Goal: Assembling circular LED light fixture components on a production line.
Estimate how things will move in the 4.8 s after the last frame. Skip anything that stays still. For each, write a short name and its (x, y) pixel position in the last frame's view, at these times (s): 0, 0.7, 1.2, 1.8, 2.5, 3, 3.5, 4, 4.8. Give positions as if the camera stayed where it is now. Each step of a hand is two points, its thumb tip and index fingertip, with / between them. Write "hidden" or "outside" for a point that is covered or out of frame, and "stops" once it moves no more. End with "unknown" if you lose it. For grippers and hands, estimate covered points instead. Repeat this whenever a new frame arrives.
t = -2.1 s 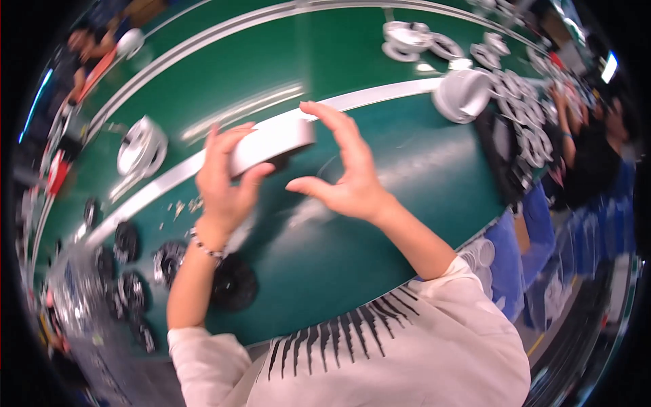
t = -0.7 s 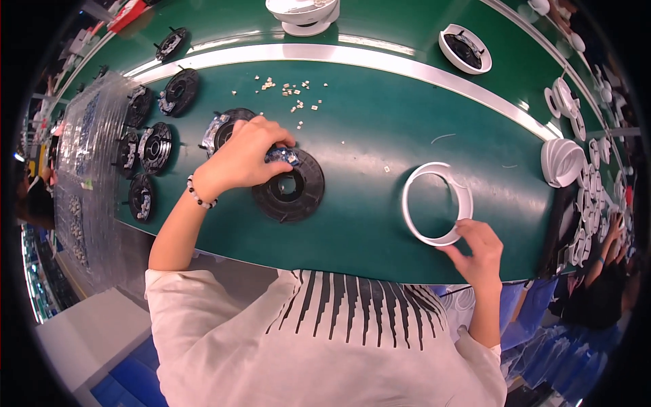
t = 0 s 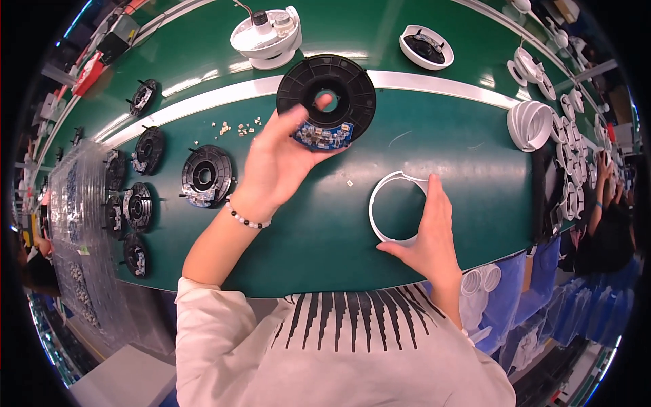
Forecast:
black disc with blue circuit board: (325, 102) (336, 115) (341, 139) (339, 138) (346, 164) (339, 161) (340, 58) (423, 35) (423, 35)
white notched plastic ring: (402, 209) (405, 156) (411, 149) (422, 145) (347, 167) (341, 162) (341, 57) (423, 35) (423, 35)
black disc with blue circuit board: (144, 97) (144, 97) (144, 97) (144, 97) (144, 97) (144, 97) (144, 97) (144, 97) (267, 50)
white notched plastic ring: hidden hidden hidden hidden hidden (535, 126) (535, 126) (539, 130) (393, 185)
left hand: (303, 111)/(316, 87) (340, 158)/(338, 106) (287, 107)/(344, 109) (288, 114)/(337, 111) (300, 114)/(358, 125) (307, 132)/(352, 132) (283, 48)/(306, 54) (289, 28)/(284, 28) (254, 49)/(248, 52)
right hand: (388, 244)/(435, 176) (404, 202)/(428, 135) (406, 198)/(426, 124) (417, 192)/(443, 121) (342, 222)/(387, 115) (330, 221)/(384, 118) (493, 109)/(509, 99) (533, 111)/(537, 119) (397, 228)/(420, 180)

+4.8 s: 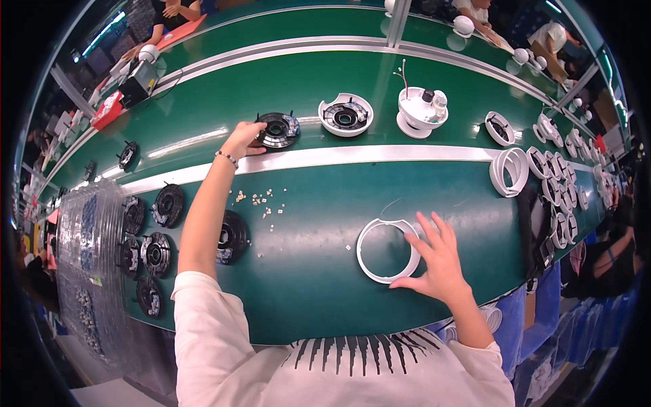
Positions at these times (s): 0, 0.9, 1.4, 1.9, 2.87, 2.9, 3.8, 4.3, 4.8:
black disc with blue circuit board: (277, 130) (400, 175) (366, 191) (330, 215) (334, 210) (335, 212) (335, 230) (343, 200) (351, 209)
white notched plastic ring: (389, 250) (394, 178) (365, 189) (366, 204) (351, 204) (350, 209) (349, 223) (344, 201) (339, 203)
left hand: (264, 126)/(258, 128) (343, 204)/(331, 161) (318, 164)/(359, 162) (304, 152)/(366, 183) (303, 167)/(346, 166) (303, 169)/(345, 167) (318, 179)/(364, 184) (308, 166)/(352, 165) (307, 174)/(343, 163)
right hand: (394, 285)/(411, 244) (366, 221)/(427, 149) (349, 243)/(412, 147) (374, 262)/(402, 145) (347, 257)/(394, 150) (345, 260)/(392, 154) (339, 267)/(378, 174) (340, 249)/(375, 148) (329, 245)/(367, 172)

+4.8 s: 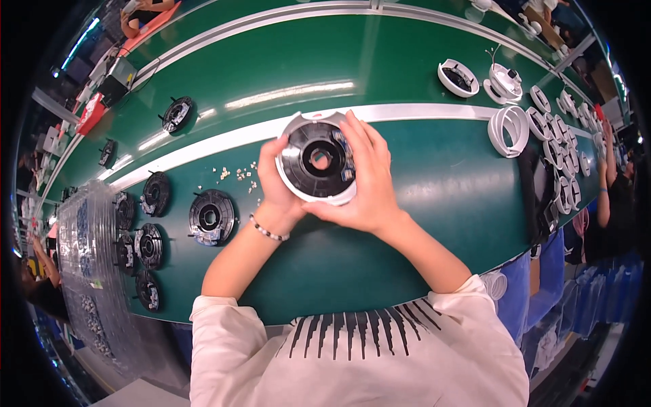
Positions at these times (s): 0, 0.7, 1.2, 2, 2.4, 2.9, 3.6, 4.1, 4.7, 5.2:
black disc with blue circuit board: (319, 160) (326, 171) (318, 172) (331, 146) (324, 145) (360, 171) (348, 169) (347, 175) (342, 177) (320, 165)
white notched plastic ring: (317, 159) (327, 155) (314, 155) (332, 162) (326, 159) (362, 168) (349, 173) (349, 179) (343, 179) (320, 164)
left hand: (281, 131)/(322, 116) (284, 126)/(318, 124) (323, 170)/(304, 125) (307, 125)/(314, 123) (293, 126)/(310, 125) (332, 158)/(341, 146) (335, 143)/(327, 143) (325, 138)/(340, 139) (294, 137)/(352, 141) (285, 131)/(339, 130)
right hand: (311, 206)/(346, 122) (351, 169)/(359, 129) (360, 167)/(364, 119) (366, 121)/(347, 119) (373, 131)/(371, 118) (351, 151)/(376, 137) (347, 143)/(360, 139) (365, 120)/(360, 142) (363, 120)/(356, 131) (324, 208)/(357, 114)

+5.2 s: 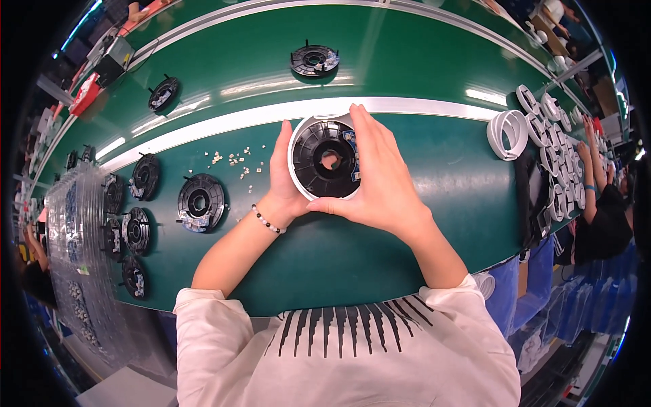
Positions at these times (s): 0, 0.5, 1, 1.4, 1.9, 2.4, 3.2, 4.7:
black disc with blue circuit board: (329, 160) (329, 159) (327, 158) (335, 163) (382, 86) (383, 33) stops
white notched plastic ring: (329, 159) (329, 157) (327, 157) (338, 166) (383, 88) (383, 33) stops
black disc with blue circuit board: (314, 60) (314, 60) (314, 60) (314, 60) (314, 60) (314, 60) (423, 70) (162, 255)
black disc with blue circuit board: (164, 94) (164, 94) (164, 94) (164, 94) (164, 94) (164, 94) (164, 94) (293, 48)
white notched plastic ring: hidden hidden hidden (512, 134) (512, 134) (508, 134) (504, 92) (356, 201)
left hand: (283, 119)/(339, 122) (284, 116)/(339, 125) (292, 120)/(334, 122) (303, 115)/(343, 132) (315, 73)/(328, 81) (282, 37)/(270, 37) (398, 68)/(392, 48) (291, 63)/(273, 58)
right hand: (319, 202)/(360, 107) (316, 202)/(358, 109) (317, 194)/(349, 108) (342, 183)/(338, 155) (403, 142)/(411, 110) (492, 117)/(505, 116) (505, 115)/(506, 110) (374, 241)/(373, 230)

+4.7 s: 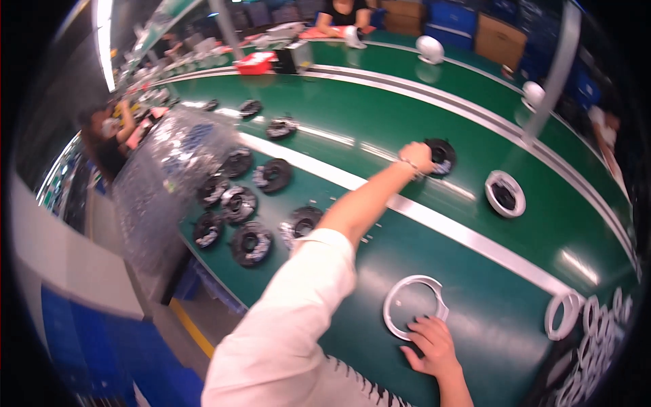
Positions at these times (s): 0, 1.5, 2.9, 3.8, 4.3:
black disc with blue circuit board: (437, 157) (345, 294) (355, 308) (355, 255) (359, 258)
white notched plastic ring: (415, 307) (415, 307) (416, 319) (416, 319) (426, 297)
left hand: (430, 166)/(418, 152) (351, 277)/(359, 268) (372, 218)/(381, 201) (351, 237)/(362, 234) (349, 241)/(365, 240)
right hand: (406, 345)/(412, 336) (383, 345)/(404, 320) (417, 292)/(438, 256) (442, 352)/(457, 323) (396, 318)/(459, 277)

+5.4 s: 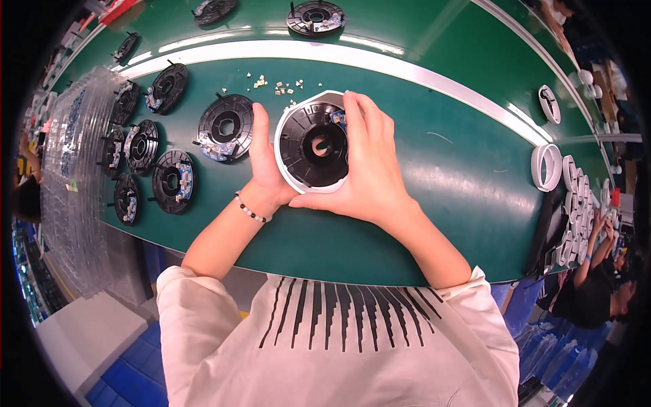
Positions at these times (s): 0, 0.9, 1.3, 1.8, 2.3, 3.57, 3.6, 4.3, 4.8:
black disc with blue circuit board: (317, 146) (434, 45) (466, 52) stops
white notched plastic ring: (317, 143) (435, 46) (466, 52) stops
black disc with blue circuit board: (315, 18) (315, 18) (315, 18) (349, 20) (401, 34) (440, 91) (439, 92) (431, 128) (434, 139)
white notched plastic ring: (549, 168) (549, 168) (549, 167) (542, 171) (437, 184) (441, 170) (443, 171) (479, 135) (483, 145)
left hand: (254, 102)/(332, 103) (420, 15)/(429, 24) (422, 14)/(411, 3) (368, 5)/outside (441, 29)/(436, 18) (457, 70)/(458, 64) (456, 71)/(457, 64) (448, 82)/(481, 109) (448, 86)/(483, 110)
right hand: (307, 199)/(353, 93) (518, 149)/(538, 145) (535, 165)/(540, 167) (537, 178)/(539, 185) (436, 195)/(450, 193) (413, 194)/(467, 141) (422, 193)/(475, 143) (447, 178)/(525, 123) (445, 191)/(531, 126)

